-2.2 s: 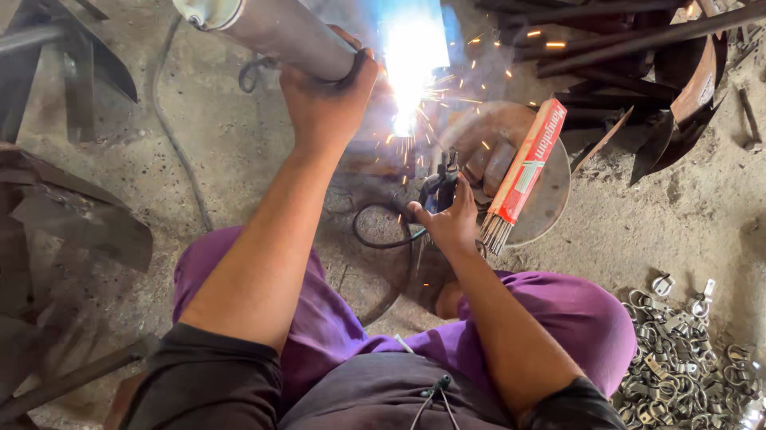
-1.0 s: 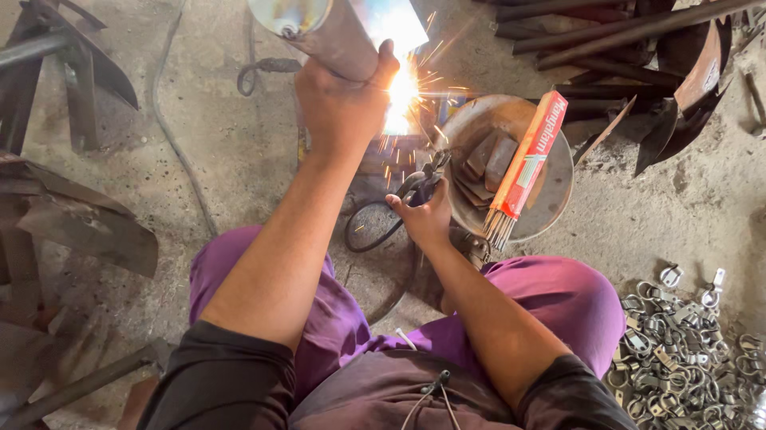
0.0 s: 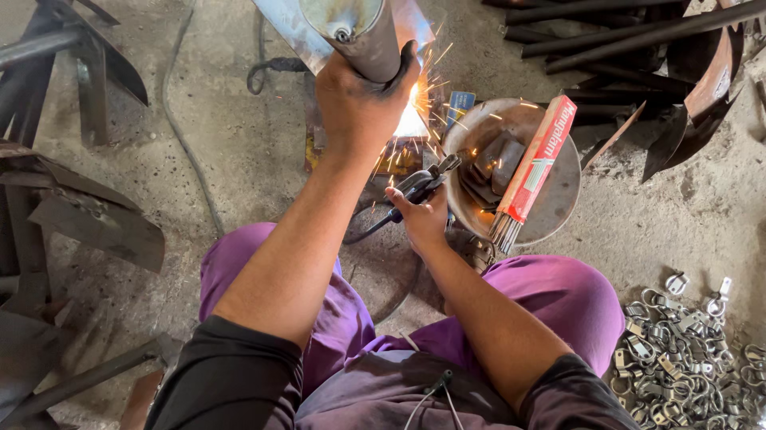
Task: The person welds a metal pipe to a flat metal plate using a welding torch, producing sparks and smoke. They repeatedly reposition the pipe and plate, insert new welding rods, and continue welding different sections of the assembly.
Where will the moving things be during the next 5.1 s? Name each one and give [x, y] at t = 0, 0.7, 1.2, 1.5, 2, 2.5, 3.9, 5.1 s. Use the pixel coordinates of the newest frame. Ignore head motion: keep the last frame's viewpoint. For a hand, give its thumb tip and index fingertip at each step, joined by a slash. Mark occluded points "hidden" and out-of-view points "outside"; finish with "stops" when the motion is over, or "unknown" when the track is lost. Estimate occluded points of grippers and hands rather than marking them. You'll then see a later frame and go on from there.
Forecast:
metal pipe with welded steel blade: [365, 48] [371, 48] [378, 51] [400, 98] [418, 146] [409, 167] [416, 172] [414, 184]
black electrode holder with welding rod: [425, 183] [426, 184] [482, 154] [521, 138] [511, 125] [463, 136] [464, 124] [463, 135]
small black grip pad: [400, 69] [401, 71] [403, 87] [404, 116] [407, 158] [408, 196] [426, 199] hidden
left hand: [418, 49]/[384, 61] [417, 48]/[384, 56] [425, 65]/[399, 56] [422, 141]/[416, 113] [414, 217]/[428, 205] [408, 244]/[421, 235] [428, 249]/[442, 242] [416, 272]/[423, 263]
right hand: [386, 181]/[414, 167] [386, 179]/[414, 171] [437, 157]/[483, 137] [481, 166]/[523, 127] [483, 167]/[529, 109] [448, 169]/[474, 114] [453, 159]/[482, 106] [448, 168]/[472, 116]

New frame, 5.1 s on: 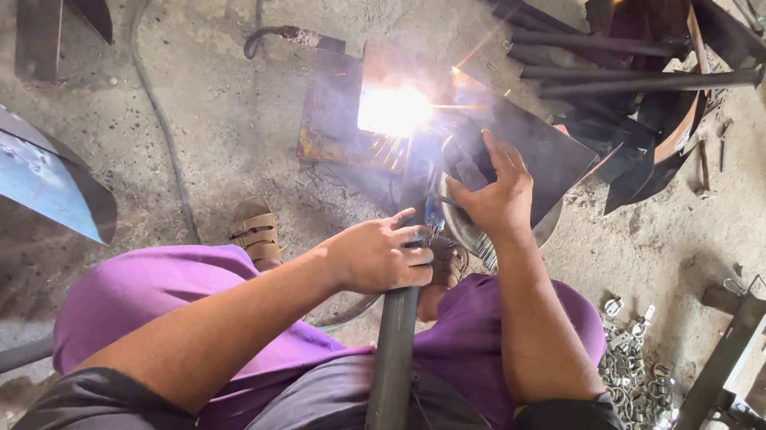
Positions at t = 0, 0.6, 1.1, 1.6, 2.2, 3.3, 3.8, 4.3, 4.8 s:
left hand: [409, 282]/[418, 273] [405, 276]/[418, 265] [403, 276]/[418, 267] [401, 276]/[416, 266] [403, 274]/[416, 263] [399, 267]/[412, 256] stops
right hand: [451, 179]/[485, 132] [454, 177]/[487, 129] [452, 177]/[488, 130] [454, 176]/[491, 129] [456, 183]/[491, 139] [450, 181]/[493, 139] [442, 182]/[484, 146] [441, 181]/[482, 158] [440, 181]/[482, 158]

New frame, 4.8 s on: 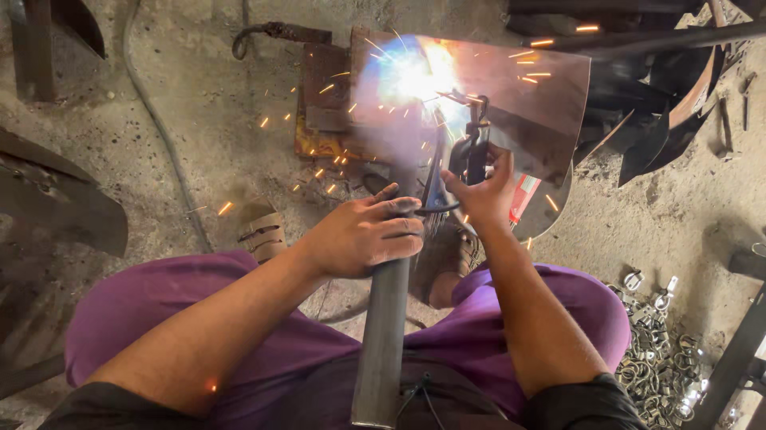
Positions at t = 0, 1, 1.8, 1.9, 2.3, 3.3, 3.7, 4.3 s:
metal pipe with welded steel blade: [407, 173] [407, 177] [406, 189] [406, 183] stops
black electrode holder with welding rod: [474, 143] [493, 133] [483, 142] [475, 135] [486, 129] [484, 130] [475, 135] [483, 132]
left hand: [402, 258]/[415, 245] [401, 261]/[413, 251] [403, 263]/[410, 260] stops
right hand: [441, 167]/[482, 141] [458, 166]/[509, 126] [451, 169]/[479, 126] [450, 170]/[492, 124] [455, 167]/[506, 123] [454, 169]/[502, 125] [451, 172]/[493, 125] [455, 167]/[502, 123]

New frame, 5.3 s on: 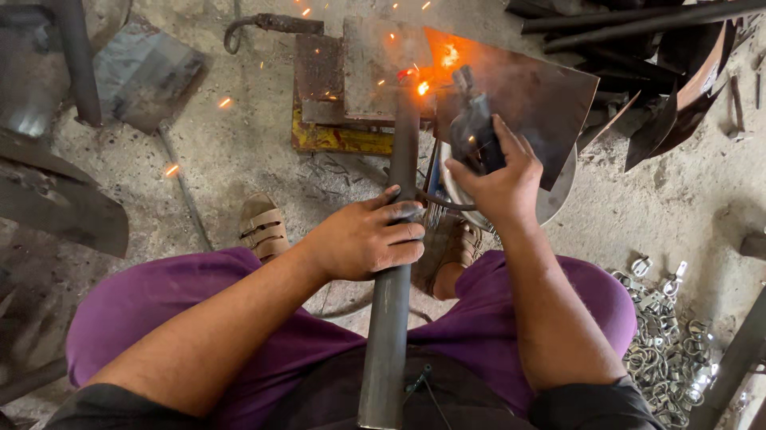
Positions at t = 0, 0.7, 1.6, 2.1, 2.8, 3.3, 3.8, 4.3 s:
metal pipe with welded steel blade: [406, 171] [405, 171] [403, 167] [401, 163] [372, 63] [401, 36] outside [697, 111]
black electrode holder with welding rod: [475, 123] [490, 116] [474, 118] [487, 112] [620, 168] [676, 227] [685, 239] [633, 269]
small black grip pad: [407, 213] [404, 212] [403, 211] [398, 206] [321, 99] outside outside [436, 70]
left hand: [402, 260]/[414, 253] [403, 260]/[413, 252] [398, 258]/[409, 252] [395, 253]/[409, 244] [375, 79]/[351, 38] outside outside [461, 102]/[442, 68]
right hand: [452, 163]/[497, 115] [457, 154]/[507, 111] [447, 152]/[489, 109] [453, 147]/[499, 105] [622, 163]/[590, 167] [685, 209]/[650, 210] [694, 223]/[659, 221] [650, 259]/[613, 239]

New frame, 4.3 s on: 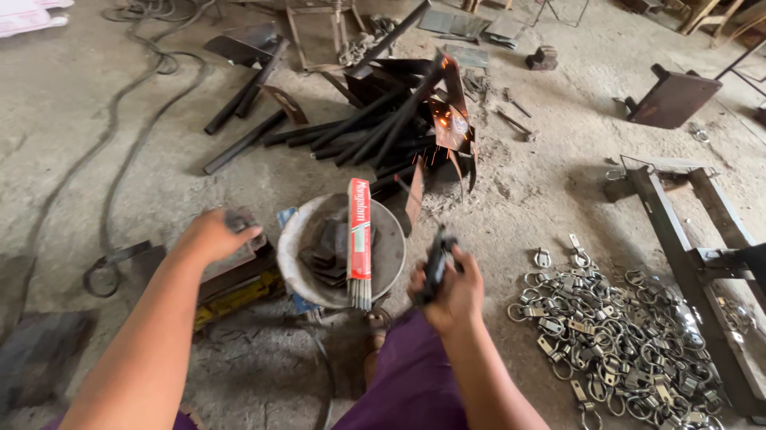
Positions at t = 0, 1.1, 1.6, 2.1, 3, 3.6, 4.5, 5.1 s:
metal pipe with welded steel blade: hidden hidden hidden outside outside outside outside [134, 235]
black electrode holder with welding rod: [437, 265] [454, 353] stops
small black grip pad: [239, 222] [127, 315] [58, 347] outside outside outside outside hidden
left hand: [267, 231]/[250, 218] [163, 299]/[121, 321] [91, 332]/[80, 325] outside outside outside outside [202, 240]/[199, 234]
right hand: [459, 250]/[432, 253] outside unknown

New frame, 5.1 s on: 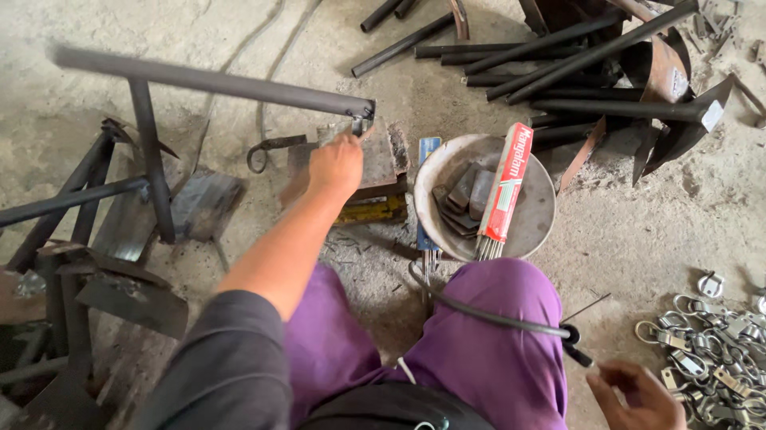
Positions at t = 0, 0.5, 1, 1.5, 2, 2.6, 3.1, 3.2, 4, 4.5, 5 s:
metal pipe with welded steel blade: [293, 125] [301, 147] [313, 149] [313, 159] [310, 162] [314, 160] [311, 160] [312, 161] [302, 170] [308, 167] [310, 167]
black electrode holder with welding rod: [577, 352] [584, 367] [610, 241] [429, 173] [394, 159] [419, 172] [396, 176] [392, 172] [394, 169] stops
small black grip pad: hidden hidden [290, 147] [309, 158] [318, 160] stops
left hand: [349, 147]/[346, 141] [383, 172]/[380, 167] [326, 139]/[290, 110] [332, 152]/[313, 130] [335, 151]/[316, 133] [337, 147]/[315, 129] [331, 152]/[311, 133] stops
right hand: [594, 375]/[605, 366] [595, 372]/[561, 364] [647, 260]/[615, 229] [424, 161]/[428, 162] [375, 183]/[416, 154] [416, 178]/[426, 170] [373, 210]/[412, 175] [372, 211]/[411, 176] [379, 209]/[411, 172] [377, 210]/[406, 172] [380, 209]/[404, 173]

